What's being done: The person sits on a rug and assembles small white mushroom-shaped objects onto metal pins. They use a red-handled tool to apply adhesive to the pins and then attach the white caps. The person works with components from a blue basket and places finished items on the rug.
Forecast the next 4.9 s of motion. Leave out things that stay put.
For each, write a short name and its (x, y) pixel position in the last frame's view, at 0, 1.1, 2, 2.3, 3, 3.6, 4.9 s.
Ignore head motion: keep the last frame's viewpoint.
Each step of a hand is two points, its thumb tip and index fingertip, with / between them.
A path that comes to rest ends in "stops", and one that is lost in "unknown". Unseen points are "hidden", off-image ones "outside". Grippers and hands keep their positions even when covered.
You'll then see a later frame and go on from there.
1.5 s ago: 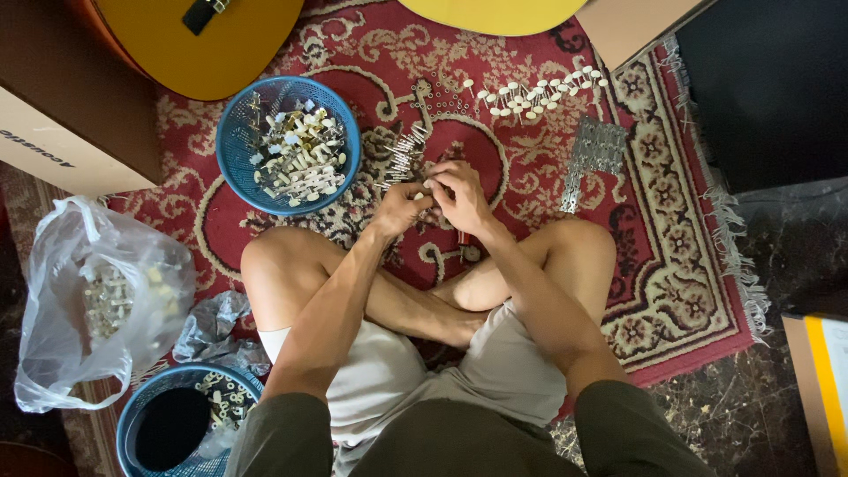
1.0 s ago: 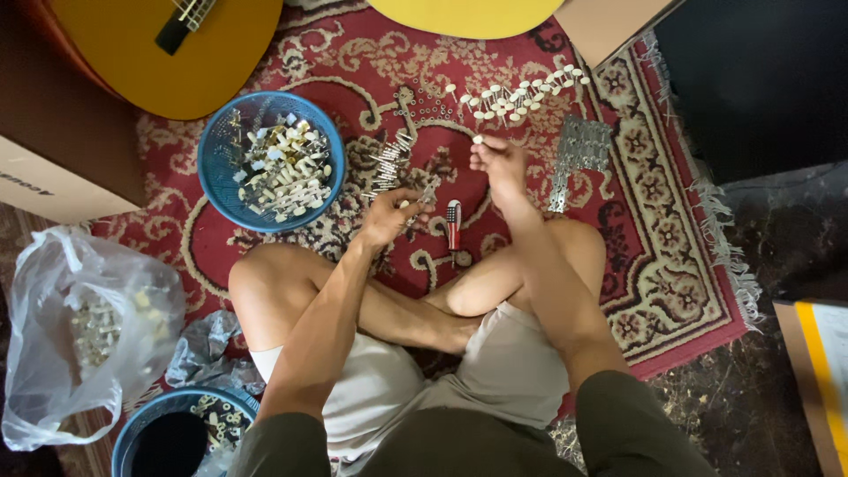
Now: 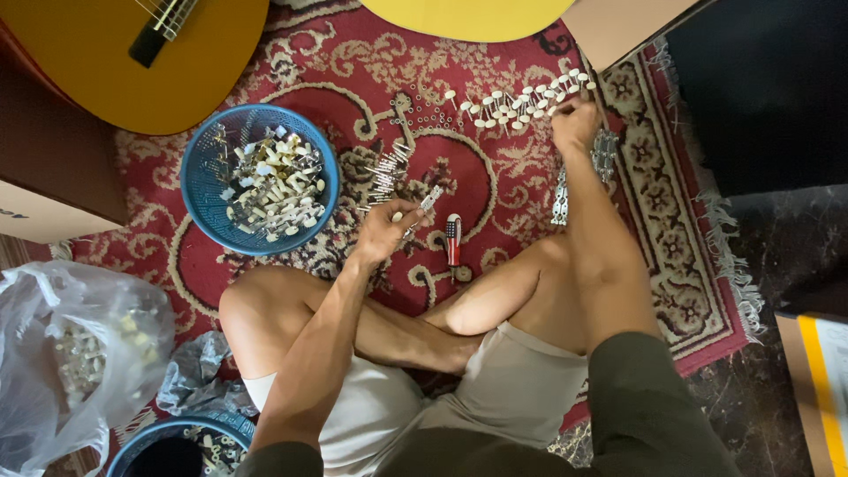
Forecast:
screwdriver with red stars-and-stripes handle: (453, 242) (453, 242) (452, 244) (438, 247) (433, 249) (440, 251) (423, 261)
metal guitar tuner plate assembly: (421, 209) (406, 203) (385, 198) (386, 198) (384, 202) (394, 204) (407, 220)
left hand: (423, 212)/(422, 207) (401, 212)/(406, 208) (393, 207)/(388, 214) (388, 209)/(385, 195) (376, 202)/(401, 209) (388, 206)/(416, 213) (398, 209)/(420, 224)
right hand: (556, 116)/(552, 114) (454, 210)/(459, 214) (454, 254)/(443, 232) (441, 262)/(430, 239) (436, 263)/(425, 242) (445, 254)/(425, 243) (429, 281)/(417, 261)

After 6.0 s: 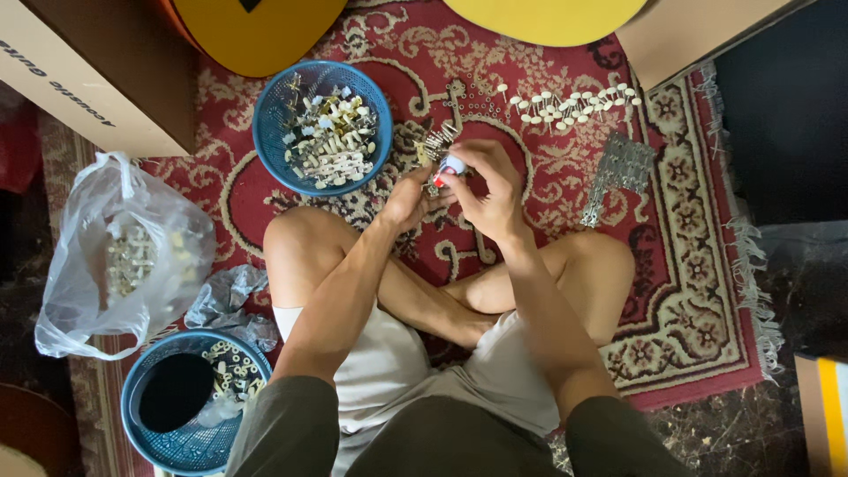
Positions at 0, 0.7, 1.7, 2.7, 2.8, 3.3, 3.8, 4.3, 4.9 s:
screwdriver with red stars-and-stripes handle: (447, 171) (457, 171) stops
metal guitar tuner plate assembly: (431, 170) (440, 179) (448, 175) stops
left hand: (430, 160)/(447, 167) (446, 169)/(458, 176) (455, 165)/(465, 169) (453, 159)/(462, 168) (451, 157)/(462, 164) (452, 160)/(462, 166) (452, 160)/(462, 170) stops
right hand: (442, 173)/(450, 150) (466, 174)/(465, 147) (457, 175)/(467, 154) (470, 168)/(470, 149) (459, 171)/(467, 151) (467, 166)/(470, 144) (464, 165)/(468, 146) (457, 168)/(467, 148) (459, 170)/(467, 150)

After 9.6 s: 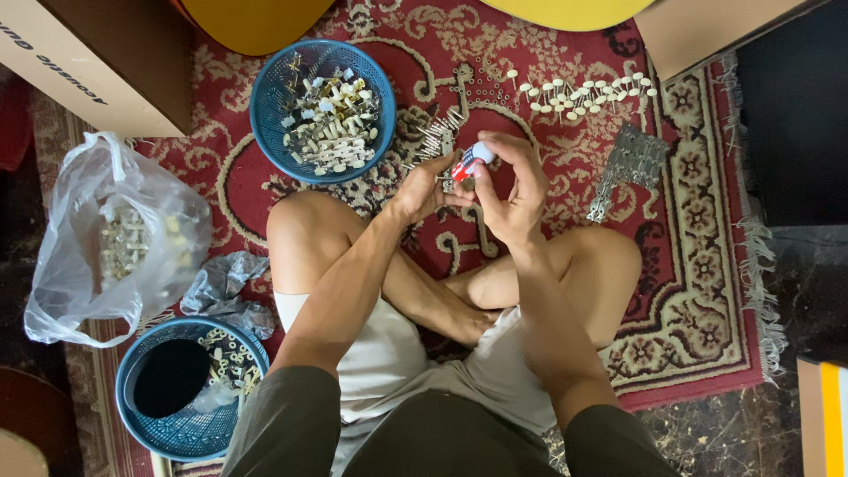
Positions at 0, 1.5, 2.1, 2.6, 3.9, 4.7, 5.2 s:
right hand: (477, 163)/(484, 141) (472, 165)/(481, 140) (474, 164)/(483, 138) (465, 167)/(478, 146) (473, 168)/(480, 145) (468, 170)/(477, 147) (467, 173)/(471, 152)

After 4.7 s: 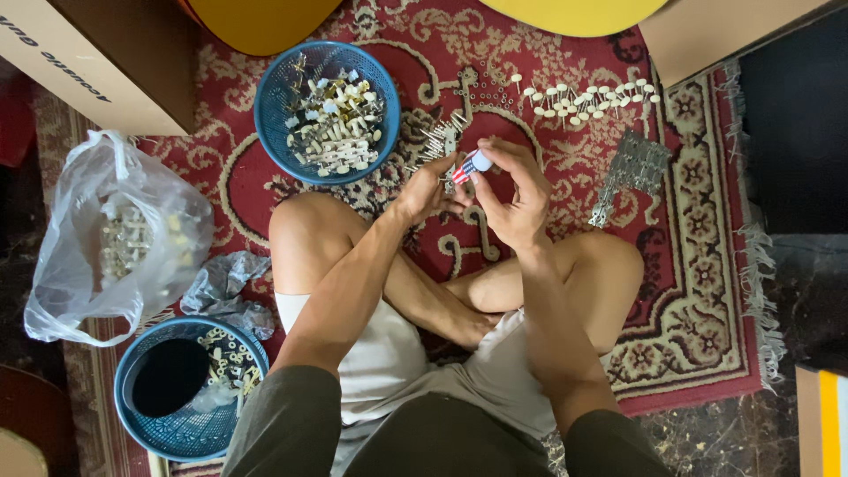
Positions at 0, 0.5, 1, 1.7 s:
screwdriver with red stars-and-stripes handle: (470, 167) (466, 174) (470, 174) (491, 167)
left hand: (455, 150)/(464, 169) (457, 158)/(468, 184) (457, 167)/(461, 178) (464, 194)/(476, 175)
right hand: (473, 172)/(482, 150) (472, 176)/(476, 155) (477, 176)/(484, 154) (502, 167)/(511, 143)

